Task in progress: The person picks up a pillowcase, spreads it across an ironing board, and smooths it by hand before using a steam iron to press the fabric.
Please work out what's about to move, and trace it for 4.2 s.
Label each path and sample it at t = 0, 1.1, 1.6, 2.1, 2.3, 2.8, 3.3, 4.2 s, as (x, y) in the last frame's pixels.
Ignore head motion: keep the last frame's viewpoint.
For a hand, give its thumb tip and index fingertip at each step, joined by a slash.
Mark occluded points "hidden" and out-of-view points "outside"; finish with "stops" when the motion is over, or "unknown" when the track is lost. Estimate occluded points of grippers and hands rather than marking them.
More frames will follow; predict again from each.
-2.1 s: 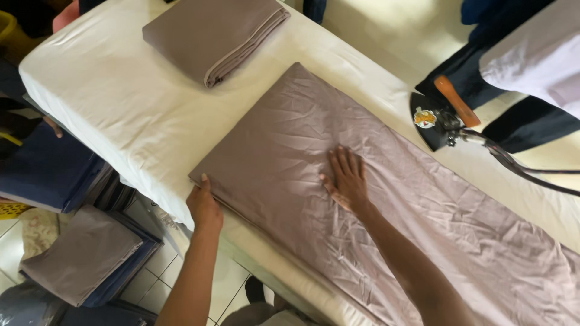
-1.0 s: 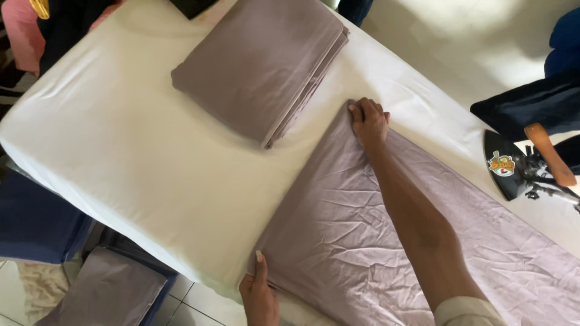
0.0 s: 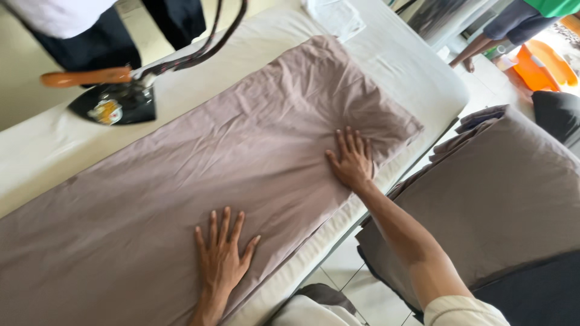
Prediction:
long mauve pillowcase: (186, 195) (241, 160) (313, 131) (314, 110) (303, 122) (319, 111) (303, 137) (309, 122)
left hand: (255, 241)/(239, 214) (320, 52)/(300, 52) (324, 34)/(319, 38) (334, 72)/(327, 63) (330, 75)/(318, 63) (345, 26)/(331, 37) (326, 34)/(319, 41) (352, 46)/(328, 31)
right hand: (326, 150)/(338, 129) (341, 78)/(340, 73) (348, 29)/(337, 33) (363, 74)/(357, 63) (362, 89)/(360, 87) (378, 87)/(379, 82) (341, 46)/(339, 40) (364, 82)/(368, 78)

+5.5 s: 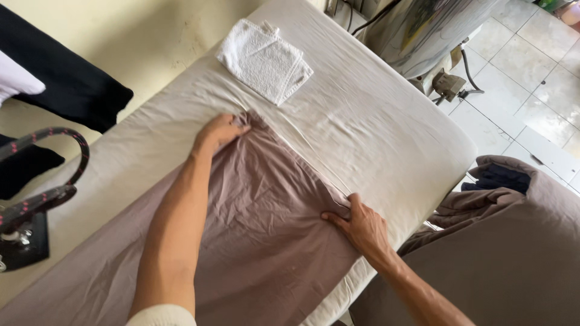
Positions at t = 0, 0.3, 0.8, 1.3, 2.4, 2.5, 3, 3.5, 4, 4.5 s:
long mauve pillowcase: (204, 272) (146, 301) outside outside outside outside outside outside outside outside
black steam iron with orange handle: (18, 240) (18, 240) (18, 240) (18, 240) (18, 240) (18, 240) (18, 240) (18, 240) (4, 232) outside
left hand: (249, 123)/(239, 123) (236, 110)/(212, 99) outside outside outside outside outside outside outside outside
right hand: (323, 214)/(350, 197) (319, 206)/(346, 177) (256, 190)/(267, 157) outside outside outside outside outside outside outside

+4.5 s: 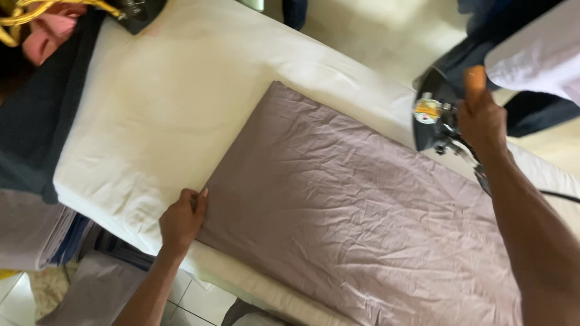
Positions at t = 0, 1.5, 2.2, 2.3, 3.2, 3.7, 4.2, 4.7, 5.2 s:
black steam iron with orange handle: (442, 110) (225, 225) (298, 239) (285, 275) (336, 231) (382, 199) (392, 212) (363, 273) (490, 303)
left hand: (205, 194)/(198, 202) (195, 169)/(201, 175) (253, 139)/(257, 146) (274, 119)/(273, 121) (252, 118)/(257, 104) (270, 121)/(270, 103) (273, 120)/(271, 103) (347, 155)/(345, 134) (344, 147)/(348, 131)
right hand: (463, 102)/(476, 103) (220, 229)/(224, 221) (293, 228)/(293, 219) (288, 283)/(289, 280) (341, 230)/(333, 215) (396, 194)/(392, 181) (404, 211)/(406, 213) (365, 272)/(370, 270) (490, 298)/(528, 309)

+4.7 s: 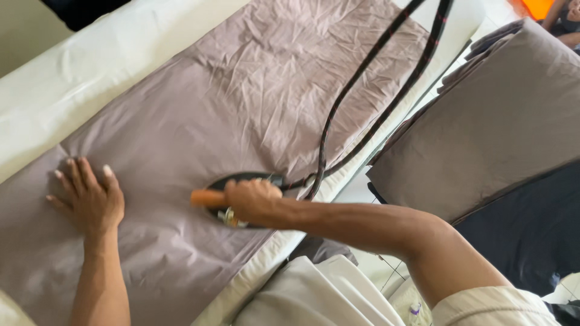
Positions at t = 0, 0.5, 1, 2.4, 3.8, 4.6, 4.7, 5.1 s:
black steam iron with orange handle: (241, 201) (312, 90) (309, 93) (393, 55) (303, 73) outside (347, 3) (386, 64)
left hand: (106, 170)/(78, 160) (96, 169)/(73, 158) (99, 169)/(66, 160) (229, 95)/(211, 77) (163, 105)/(136, 96) (187, 109)/(161, 96) stops
right hand: (233, 205)/(237, 196) (304, 92)/(322, 66) (312, 76)/(326, 72) (399, 41)/(405, 36) (307, 60)/(306, 48) outside outside (397, 54)/(398, 51)

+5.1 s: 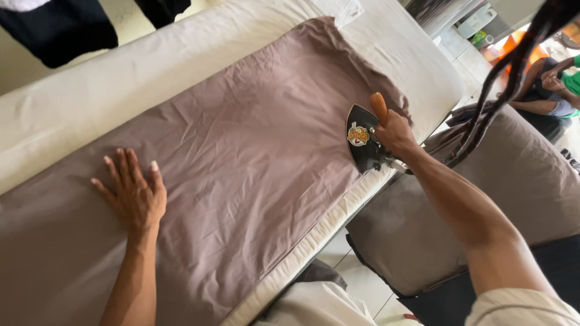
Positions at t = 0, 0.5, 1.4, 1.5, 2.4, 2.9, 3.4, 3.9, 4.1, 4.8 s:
black steam iron with orange handle: (368, 136) (285, 97) (316, 201) (304, 190) (243, 187) (211, 207) (158, 119) outside outside (290, 181)
left hand: (155, 169)/(127, 153) (151, 169)/(127, 152) (142, 172)/(125, 160) (125, 177)/(105, 167) (64, 205)/(34, 197) outside outside outside outside (125, 228)/(110, 206)
right hand: (379, 129)/(380, 125) (291, 87)/(291, 77) (332, 201)/(315, 193) (318, 188)/(301, 177) (247, 175)/(250, 171) (221, 199)/(222, 192) (157, 100)/(155, 92) outside outside (304, 169)/(297, 158)

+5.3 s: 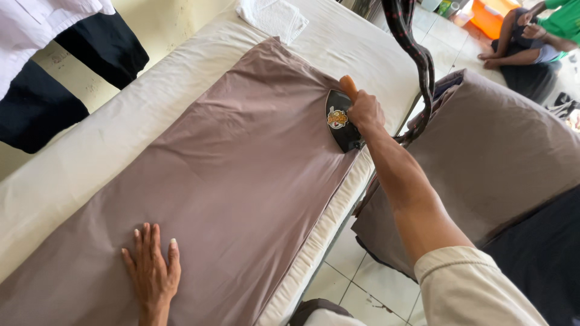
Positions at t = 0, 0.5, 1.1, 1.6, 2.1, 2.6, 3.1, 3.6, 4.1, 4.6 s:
black steam iron with orange handle: (344, 118) (282, 162) (266, 65) (267, 100) (283, 200) (216, 89) (254, 165) (276, 205) (321, 117) (261, 70)
left hand: (173, 244)/(154, 226) (161, 226)/(150, 217) (169, 199)/(162, 192) (161, 216)/(172, 210) (144, 247)/(116, 244) (128, 275)/(98, 272) (133, 270)/(101, 267) (151, 217)/(126, 207) (161, 199)/(138, 193) (198, 225)/(169, 216)
right hand: (355, 108)/(355, 102) (289, 150)/(282, 144) (270, 50)/(262, 48) (269, 90)/(267, 87) (289, 191)/(286, 187) (216, 73)/(212, 70) (258, 157)/(259, 151) (285, 198)/(282, 192) (329, 103)/(326, 100) (262, 55)/(258, 49)

